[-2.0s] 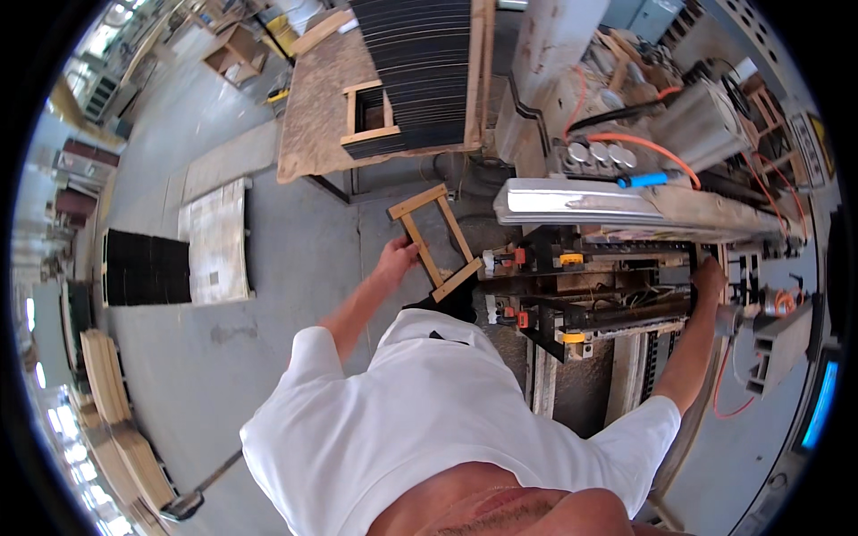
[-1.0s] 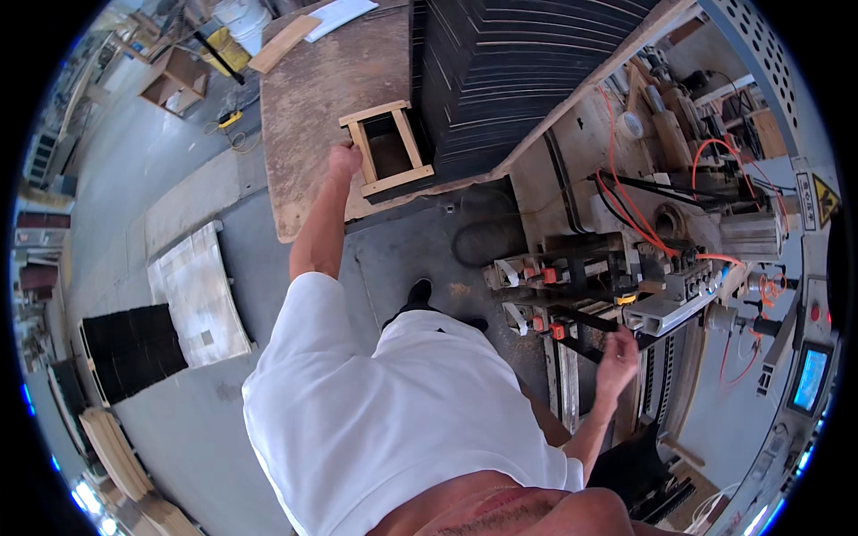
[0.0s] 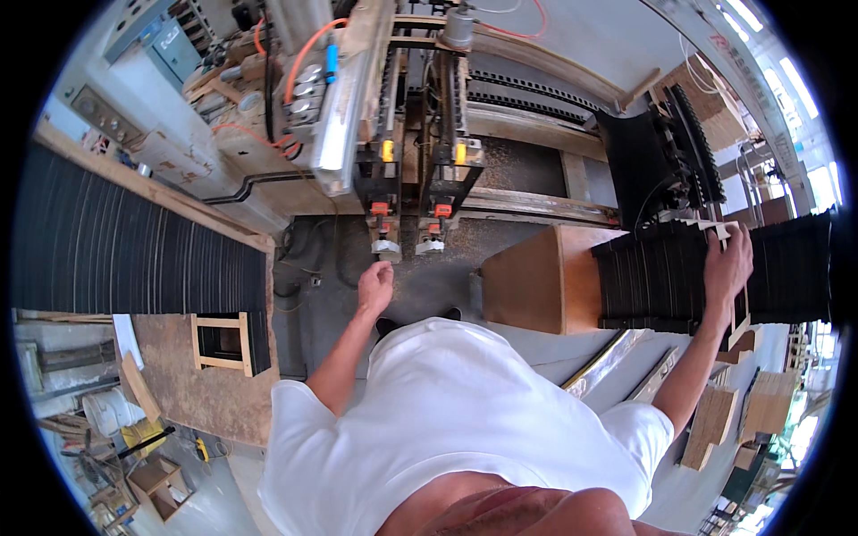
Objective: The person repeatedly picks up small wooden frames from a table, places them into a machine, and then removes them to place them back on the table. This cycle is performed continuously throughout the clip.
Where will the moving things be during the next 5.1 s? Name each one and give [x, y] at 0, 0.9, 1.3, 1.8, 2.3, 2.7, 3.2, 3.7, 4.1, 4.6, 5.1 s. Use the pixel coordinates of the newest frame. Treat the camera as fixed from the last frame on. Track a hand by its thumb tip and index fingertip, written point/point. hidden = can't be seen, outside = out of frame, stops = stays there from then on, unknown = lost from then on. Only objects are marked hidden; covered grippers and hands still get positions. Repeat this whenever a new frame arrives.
small wooden frame with black edges: [422, 32] [422, 32] [428, 34] [431, 57] [436, 81] [440, 93] [426, 179] [369, 233] [368, 236] [390, 219] [394, 221]
small wooden frame with black edges: [728, 281] [730, 225] [674, 157] [565, 94] [449, 74] [449, 71] [423, 61] [425, 31] [419, 29] stops
left hand: [389, 269]/[389, 264] [424, 109]/[426, 111] [415, 47]/[420, 62] [419, 69]/[420, 77] [436, 119]/[434, 110] [428, 125]/[426, 122] [410, 232]/[411, 225] [358, 275]/[359, 272] [358, 274]/[362, 272] [376, 256]/[379, 256] [382, 255]/[384, 257]
right hand: [719, 233]/[731, 226] [718, 260]/[724, 247] [662, 213]/[668, 196] [562, 126]/[561, 115] [443, 108]/[438, 95] [444, 98]/[439, 85] [422, 83]/[413, 74] [420, 51]/[414, 44] [416, 42]/[410, 38] [411, 42]/[409, 41] [410, 44]/[404, 43]

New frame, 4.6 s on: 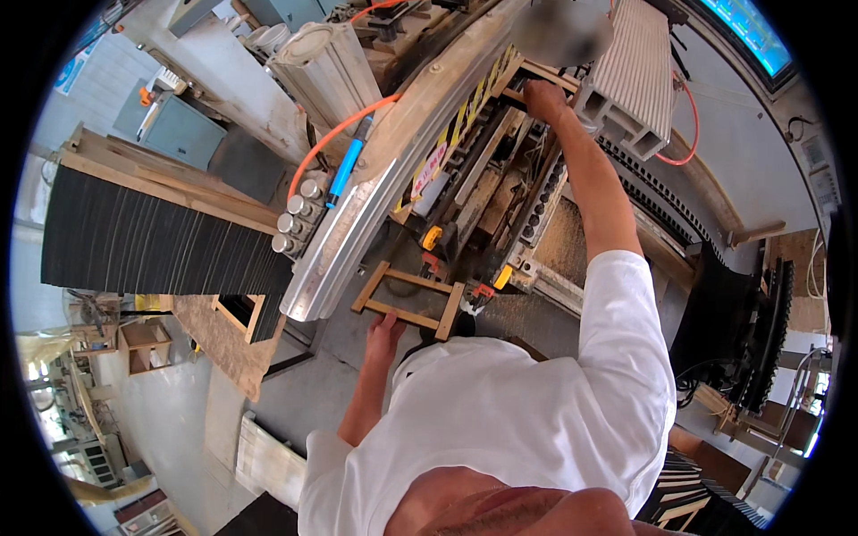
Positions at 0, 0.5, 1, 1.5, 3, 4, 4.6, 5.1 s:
small wooden frame with black edges: [409, 299] [410, 304] [397, 312] [345, 335] [233, 302] stops
small wooden frame with black edges: [539, 87] [548, 89] [546, 86] [542, 92] hidden [548, 97] stops
small wooden frame with black edges: [681, 516] [681, 516] [681, 516] [681, 516] [681, 516] [680, 502] [694, 493] [615, 365]
left hand: [391, 312]/[396, 311] [396, 315]/[399, 315] [391, 321]/[394, 319] [346, 341]/[350, 334] [269, 305]/[256, 295] [386, 340]/[383, 327] [528, 166]/[528, 165] [540, 103]/[535, 109]
right hand: [534, 99]/[533, 96] [537, 96]/[531, 91] [532, 95]/[530, 92] [538, 94]/[536, 89] [203, 515]/[193, 528] outside outside [587, 420]/[600, 410]

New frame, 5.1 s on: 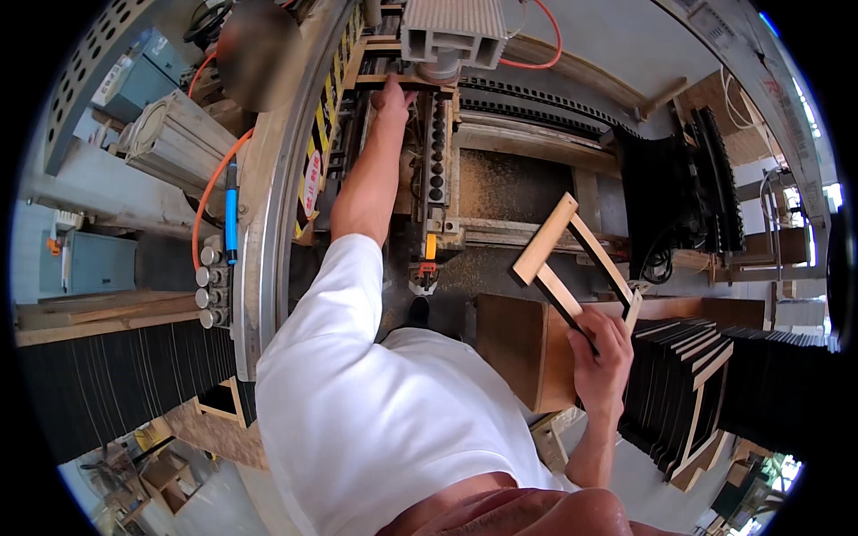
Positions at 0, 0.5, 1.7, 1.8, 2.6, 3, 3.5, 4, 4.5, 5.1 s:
small wooden frame with black edges: [402, 67] [404, 144] [356, 325] [353, 326] [360, 326] [360, 341] [339, 376] [257, 435] [219, 394] [212, 408]
small wooden frame with black edges: [579, 272] [432, 140] hidden hidden [392, 55] [386, 54] [397, 53] [400, 51] hidden hidden
left hand: [393, 73]/[391, 82] [408, 174]/[408, 162] [350, 357]/[350, 343] [347, 358]/[347, 345] [356, 351]/[358, 342] [362, 358]/[362, 350] [348, 386]/[346, 378] [266, 448]/[262, 440] [220, 410]/[222, 407] [251, 388]/[235, 382]
right hand: [576, 335]/[583, 320] [442, 172]/[437, 161] [384, 96]/[385, 92] [385, 92]/[384, 86] [388, 70]/[379, 66] [382, 69]/[376, 67] [393, 66]/[385, 60] [380, 69]/[381, 58] [378, 296]/[376, 287] [402, 322]/[398, 312]

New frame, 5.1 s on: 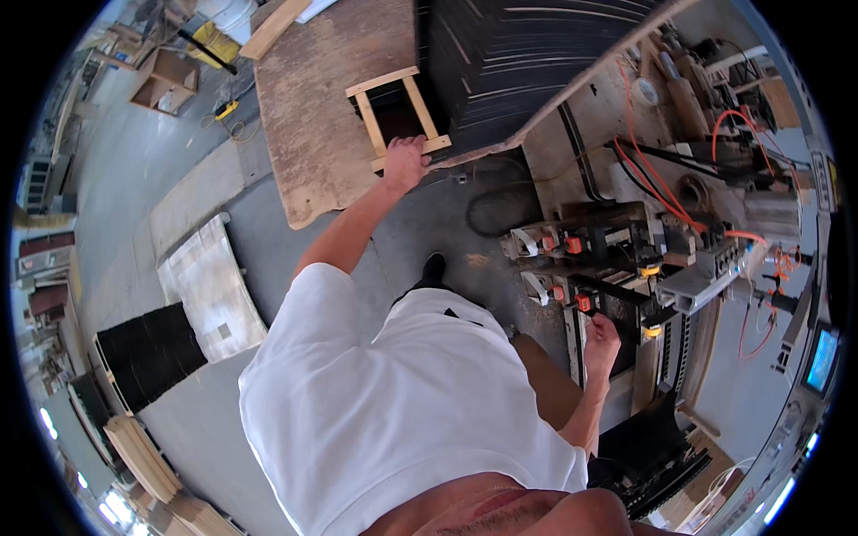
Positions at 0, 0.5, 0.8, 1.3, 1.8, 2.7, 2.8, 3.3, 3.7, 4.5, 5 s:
small wooden frame with black edges: [397, 118] [410, 123] stops
small wooden frame with black edges: hidden hidden [728, 249] [728, 249] [726, 253] [707, 278] [706, 276] [670, 314] [639, 319] [599, 286] [596, 292]
small wooden frame with black edges: hidden outside outside outside [671, 486] [719, 304] [718, 300] [720, 279] [726, 264] [734, 250] [733, 247]
left hand: [426, 161]/[424, 139] [447, 170]/[442, 146] [538, 279]/[543, 265] [666, 293]/[666, 284] [718, 248]/[707, 249] [685, 282]/[690, 276] [685, 277]/[689, 272] [630, 306]/[636, 294] [586, 314]/[590, 305] [546, 276]/[547, 268] [546, 285]/[548, 278]
right hand: [590, 324]/[595, 318] [619, 428]/[630, 425] [610, 533]/outside outside [632, 496]/[644, 497] [692, 300]/[702, 296] [691, 294]/[700, 290] [699, 270]/[705, 266] [707, 258]/[712, 251] [719, 244]/[721, 238] [718, 240]/[718, 236]

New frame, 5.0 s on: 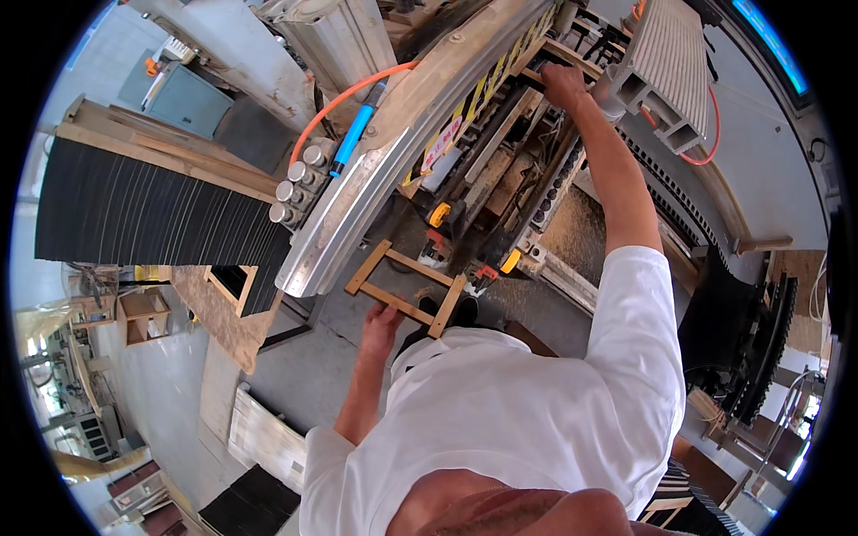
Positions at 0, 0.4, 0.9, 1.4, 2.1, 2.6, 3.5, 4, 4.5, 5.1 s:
small wooden frame with black edges: [405, 287] [399, 294] [361, 302] [234, 323] [218, 285] [224, 284] stops
small wooden frame with black edges: [562, 70] [553, 67] [560, 70] [548, 81] hidden hidden [569, 93] [569, 93] [551, 80] [537, 155]
small wooden frame with black edges: [651, 523] [651, 523] [651, 523] [651, 523] [651, 523] [651, 523] [647, 519] [670, 519] [695, 443] [564, 167]
left hand: [392, 307]/[395, 297] [390, 311]/[393, 302] [359, 317]/[360, 307] [232, 340]/[232, 332] [250, 292]/[234, 284] [258, 291]/[249, 286] [428, 279]/[427, 266] [528, 148]/[523, 148] [540, 82]/[536, 92] [520, 182]/[524, 170]
right hand: [552, 82]/[548, 78] [543, 81]/[540, 78] [549, 81]/[548, 75] [537, 80]/[543, 69] [443, 311]/[445, 303] [483, 355]/[488, 345] [622, 533]/[636, 529] outside [648, 490]/[663, 484] [560, 210]/[560, 199]

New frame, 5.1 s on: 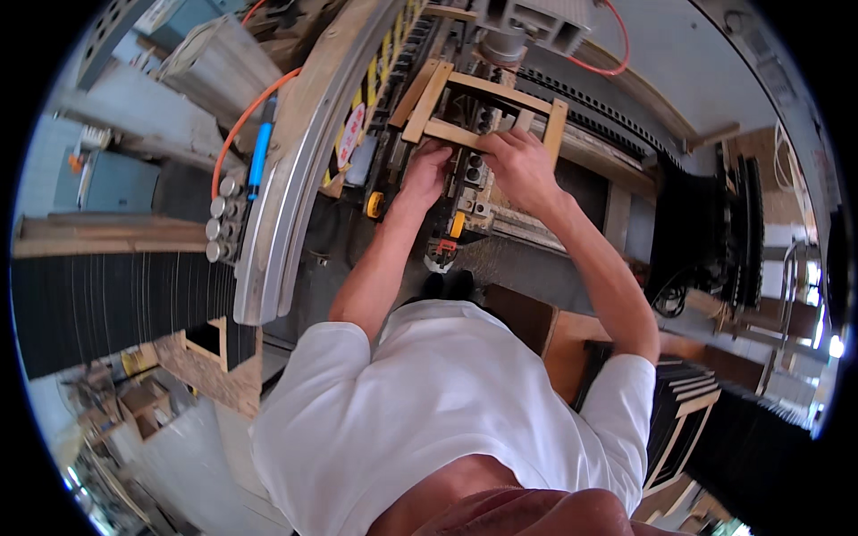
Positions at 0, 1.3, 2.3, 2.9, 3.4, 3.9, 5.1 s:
small wooden frame with black edges: [456, 114] [371, 276] [353, 294] [356, 298] [321, 333] [212, 377] [195, 347]
small wooden frame with black edges: [485, 117] [450, 57] [455, 32] [452, 30] [464, 36] [409, 63] hidden
left hand: [449, 146]/[450, 134] [364, 319]/[358, 298] [352, 318]/[349, 309] [359, 316]/[356, 308] [330, 342]/[326, 333] [218, 390]/[216, 383] [233, 328]/[219, 321]
right hand: [492, 159]/[490, 149] [450, 76]/[443, 64] [451, 46]/[446, 43] [449, 46]/[445, 43] [452, 43]/[450, 37] [423, 62]/[426, 52] [460, 316]/[461, 309]

